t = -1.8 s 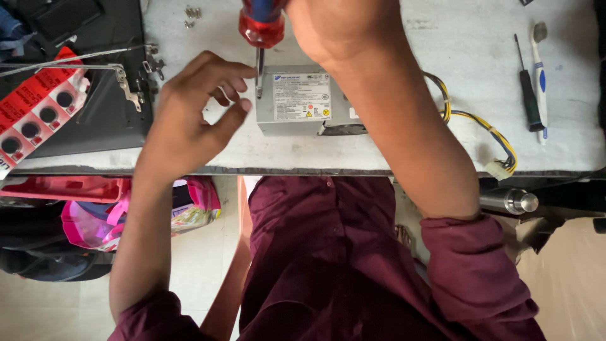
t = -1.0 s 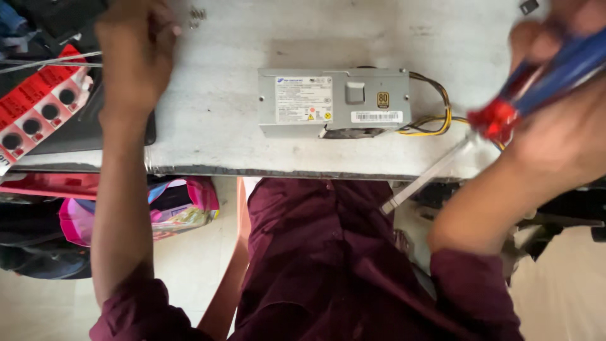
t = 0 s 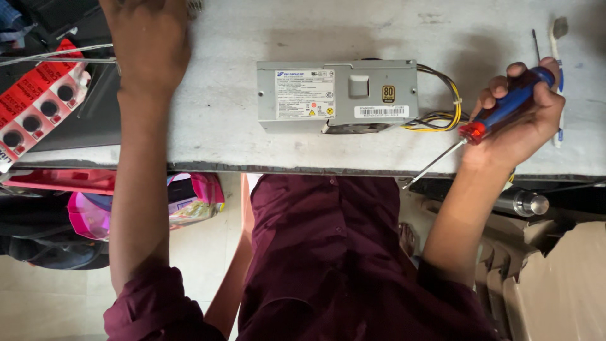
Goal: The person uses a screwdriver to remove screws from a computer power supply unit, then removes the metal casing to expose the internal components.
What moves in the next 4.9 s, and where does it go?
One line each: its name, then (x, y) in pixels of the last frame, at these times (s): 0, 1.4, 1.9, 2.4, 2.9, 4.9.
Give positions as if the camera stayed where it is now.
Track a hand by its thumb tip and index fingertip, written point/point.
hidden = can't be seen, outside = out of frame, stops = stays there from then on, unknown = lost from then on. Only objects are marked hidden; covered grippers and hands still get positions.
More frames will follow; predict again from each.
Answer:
red and blue screwdriver: (473, 132) outside (577, 93) (540, 80) (534, 77) (534, 77)
power supply unit: (337, 96) (337, 96) (337, 96) (337, 96) (337, 96) (313, 59)
gray metal power supply cover: (337, 91) (337, 91) (337, 91) (337, 91) (337, 91) (305, 52)
black cooling fan: (355, 128) (355, 128) (355, 128) (355, 128) (355, 128) (350, 52)
left hand: (157, 23)/(174, 8) (166, 31)/(172, 2) (168, 28)/(174, 5) (170, 31)/(173, 9) (165, 35)/(176, 12) (280, 106)/(251, 8)
right hand: (539, 90)/(541, 75) outside outside (531, 131)/(559, 127) (529, 121)/(561, 121) (334, 93)/(309, 10)

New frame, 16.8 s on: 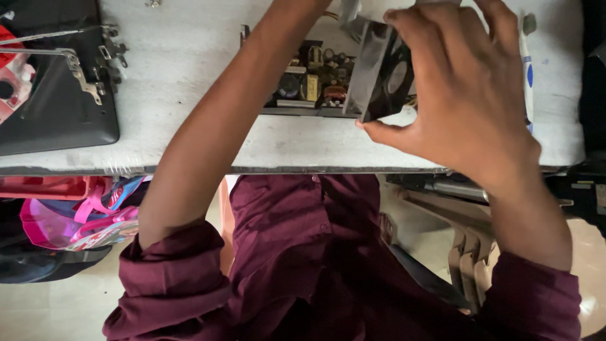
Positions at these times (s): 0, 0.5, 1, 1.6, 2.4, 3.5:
black cooling fan: (383, 74) (349, 46) (358, 56) stops
right hand: (372, 117)/(403, 25) (332, 95)/outside (399, 40)/outside outside outside (488, 46)/outside

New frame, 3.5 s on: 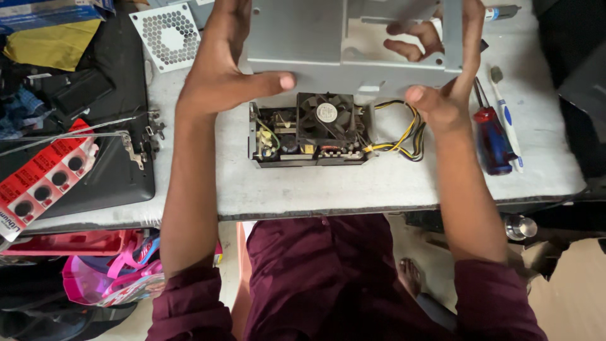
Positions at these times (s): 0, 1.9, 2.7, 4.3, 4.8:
gray metal power supply cover: (350, 45) (333, 31) (335, 15) stops
left hand: (292, 86)/outside (279, 30)/(266, 16) (307, 146)/(323, 50) unknown
right hand: (409, 91)/outside (374, 58)/outside (344, 147)/(332, 72) (363, 84)/(366, 81) (367, 85)/(369, 83)

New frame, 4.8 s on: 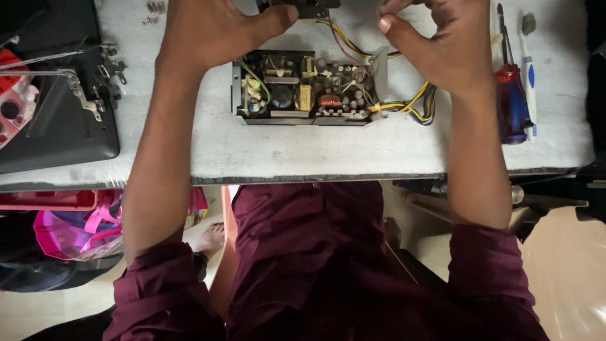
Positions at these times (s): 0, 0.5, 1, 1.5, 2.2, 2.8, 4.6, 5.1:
black cooling fan: hidden hidden outside outside outside outside (339, 0) (336, 2)
right hand: (388, 23)/(392, 19) (389, 21)/(393, 17) (386, 20)/(391, 12) (389, 20)/(394, 10) (392, 19)/(397, 10) (395, 18)/(400, 11) (363, 57)/outside (359, 77)/outside

